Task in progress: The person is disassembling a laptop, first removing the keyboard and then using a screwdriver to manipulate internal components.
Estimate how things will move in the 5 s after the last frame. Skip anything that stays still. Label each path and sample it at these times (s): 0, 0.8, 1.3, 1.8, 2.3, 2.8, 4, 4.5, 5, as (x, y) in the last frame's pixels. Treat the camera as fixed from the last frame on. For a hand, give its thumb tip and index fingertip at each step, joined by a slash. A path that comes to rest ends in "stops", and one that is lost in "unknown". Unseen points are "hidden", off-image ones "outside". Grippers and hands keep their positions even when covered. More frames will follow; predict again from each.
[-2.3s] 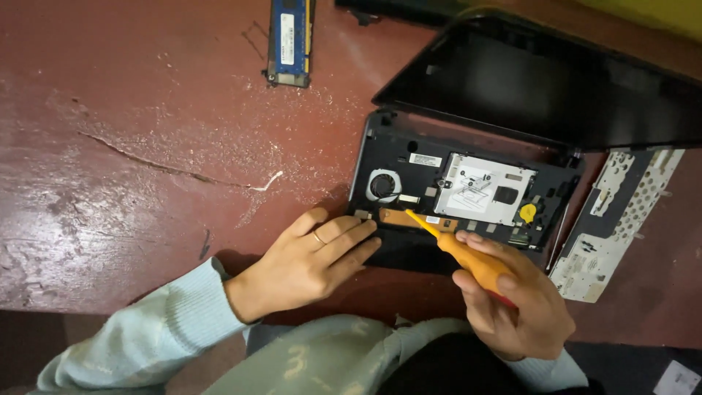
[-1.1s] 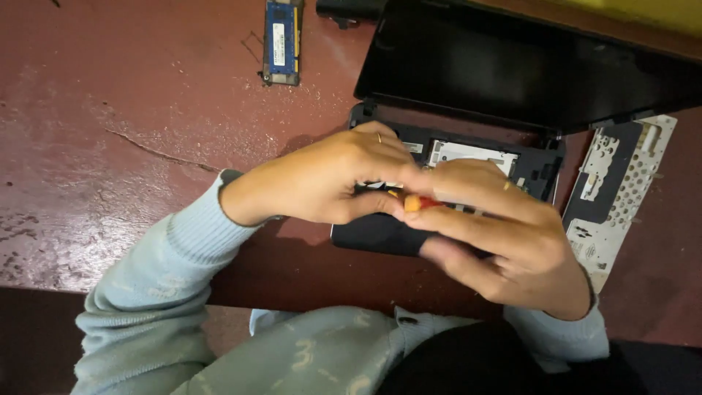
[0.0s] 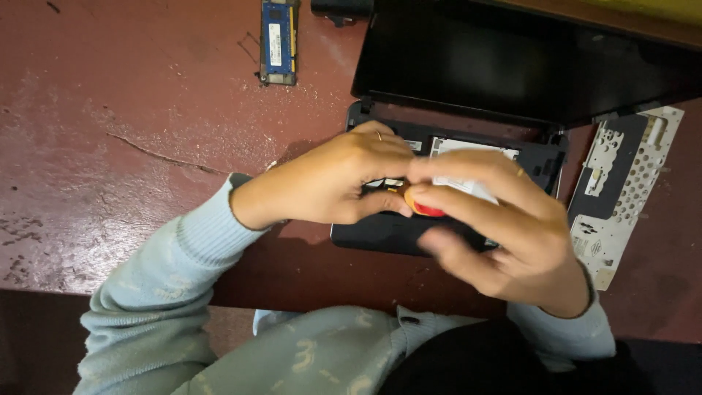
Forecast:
orange screwdriver with red cap: (418, 202) (417, 206) (420, 200) (422, 207) (418, 199) (385, 186) (424, 204) (424, 202) (422, 217)
left hand: (413, 215)/(424, 191) (417, 222)/(411, 197) (413, 216)/(414, 202) (414, 225)/(425, 200) (412, 218)/(416, 198) (395, 210)/(402, 195) (420, 229)/(416, 201) (417, 226)/(416, 200) (411, 225)/(419, 207)
right hand: (422, 233)/(418, 190) (409, 231)/(411, 206) (432, 212)/(424, 188) (415, 235)/(419, 184) (423, 257)/(428, 186) (412, 189)/(399, 171) (430, 221)/(454, 185) (432, 222)/(464, 184) (423, 255)/(428, 212)

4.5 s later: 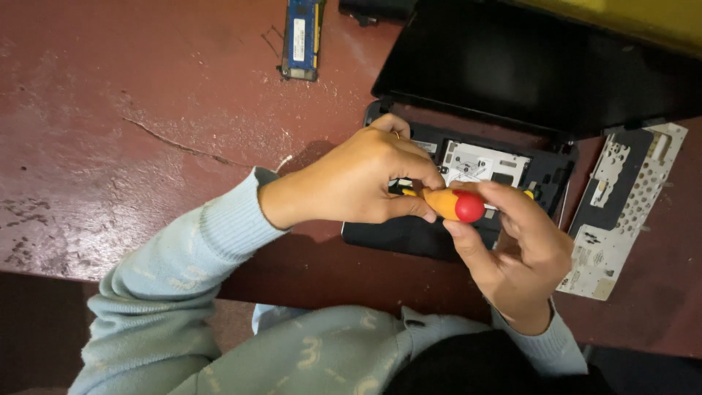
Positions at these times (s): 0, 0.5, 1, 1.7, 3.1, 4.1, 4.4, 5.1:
orange screwdriver with red cap: (443, 202) (443, 216) (449, 198) (486, 210) (452, 224) (471, 208) (466, 209) (459, 216)
left hand: (436, 225)/(436, 199) (431, 223)/(440, 206) (428, 217)/(441, 193) (367, 234)/(391, 147) (364, 238)/(388, 149) (370, 228)/(385, 147) stops
right hand: (449, 222)/(484, 186) (446, 252)/(451, 211) (487, 195)/(484, 173) (473, 219)/(530, 210) (432, 234)/(469, 224) (455, 217)/(500, 206) (455, 219)/(493, 206) (456, 227)/(474, 221)

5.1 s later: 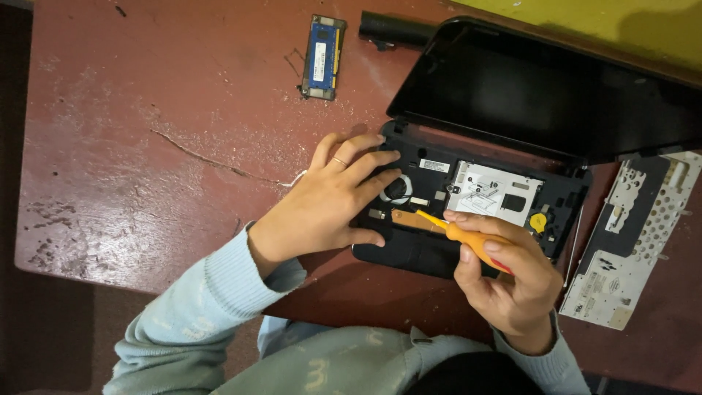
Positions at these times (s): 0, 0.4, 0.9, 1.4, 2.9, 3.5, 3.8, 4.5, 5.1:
orange screwdriver with red cap: (467, 238) (466, 241) (468, 242) (474, 247) (406, 302) (365, 254) (313, 201) (362, 214) (534, 301)
left hand: (380, 245)/(397, 170) (380, 244)/(399, 172) (382, 245)/(398, 173) (392, 227)/(403, 179) (433, 306)/(413, 287) (380, 251)/(360, 245) (330, 190)/(307, 191) (391, 217)/(384, 201) (536, 293)/(551, 278)
right hand: (464, 249)/(482, 244) (459, 251)/(485, 250) (460, 252)/(483, 252) (471, 259)/(503, 259) (494, 240)/(500, 198) (646, 255)/(645, 252) (629, 273)/(623, 267) (606, 267)/(610, 247) (575, 306)/(544, 282)

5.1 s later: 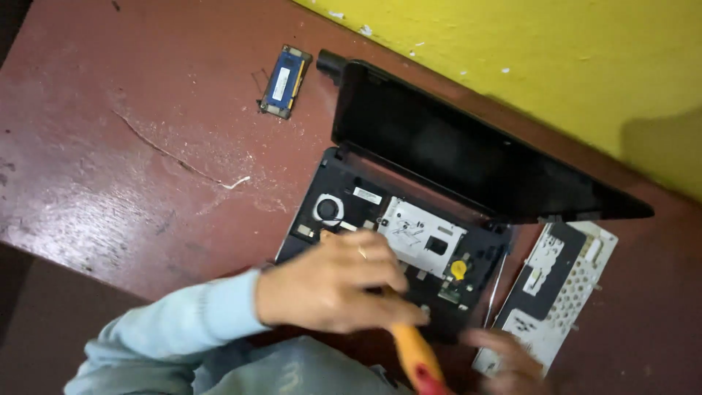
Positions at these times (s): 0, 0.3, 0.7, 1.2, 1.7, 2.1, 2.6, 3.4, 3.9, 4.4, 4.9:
orange screwdriver with red cap: (404, 332) (432, 296) (405, 242) (374, 220) (380, 225) (385, 222) (391, 215) (385, 219) (390, 216) stops
left hand: (403, 323)/(426, 315) (360, 304)/(370, 255) (328, 252)/(326, 178) (328, 232)/(325, 180) (370, 246)/(397, 223) (381, 247)/(409, 213) (384, 232)/(398, 211) (387, 240)/(389, 209) (382, 229)/(408, 213) (388, 234)/(392, 207) (383, 228)/(407, 211)
right hand: (487, 365)/(466, 336) (445, 321)/(450, 283) (403, 260)/(430, 245) (382, 238)/(375, 215) (392, 245)/(386, 220) (390, 238)/(391, 211) (366, 259)/(397, 188) (373, 244)/(389, 205) (397, 231)/(392, 199) (372, 245)/(390, 199) (398, 226)/(395, 192)

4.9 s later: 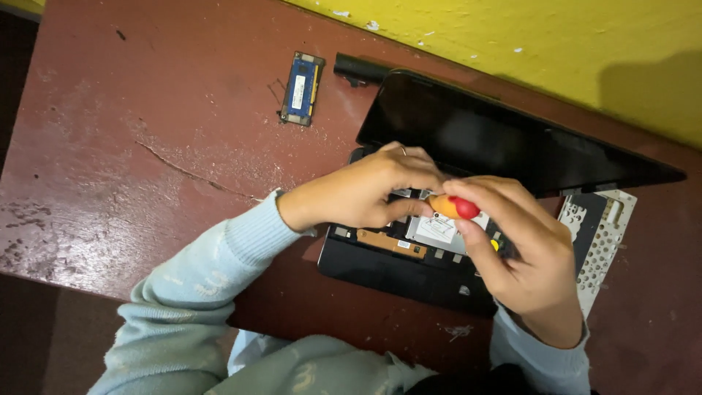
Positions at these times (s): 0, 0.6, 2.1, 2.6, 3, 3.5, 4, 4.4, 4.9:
orange screwdriver with red cap: (443, 204) (440, 203) (294, 239) (364, 253) (464, 337) (412, 214) (380, 194) (365, 194) (372, 190)
left hand: (434, 219)/(454, 200) (438, 222)/(444, 197) (282, 257)/(281, 241) (356, 286)/(368, 267) (460, 313)/(469, 301) (327, 269)/(339, 187) (330, 270)/(341, 188) (354, 197)/(385, 178) (372, 208)/(382, 188)
right hand: (462, 217)/(454, 185) (498, 195)/(499, 161) (579, 301)/(579, 295) (591, 307)/(601, 298) (434, 359)/(469, 332) (407, 232)/(431, 219) (369, 219)/(392, 191) (374, 212)/(347, 201) (380, 200)/(364, 187)

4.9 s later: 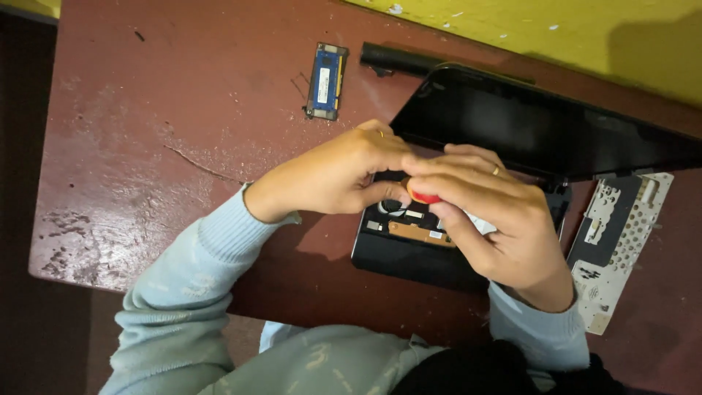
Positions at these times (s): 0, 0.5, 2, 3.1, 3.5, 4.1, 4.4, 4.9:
orange screwdriver with red cap: (417, 190) (424, 191) (423, 192) (423, 190) (426, 181) (379, 212) (378, 243) (437, 250)
left hand: (416, 207)/(423, 185) (421, 202)/(420, 183) (416, 211)/(425, 189) (419, 207)/(424, 186) (423, 203)/(428, 185) (400, 210)/(417, 204) (424, 279)/(417, 241) (431, 278)/(449, 248)
right hand: (431, 202)/(412, 189) (421, 215)/(419, 183) (437, 205)/(423, 184) (430, 211)/(422, 178) (436, 208)/(436, 161) (431, 205)/(425, 177) (457, 224)/(447, 219) (639, 289)/(640, 286)

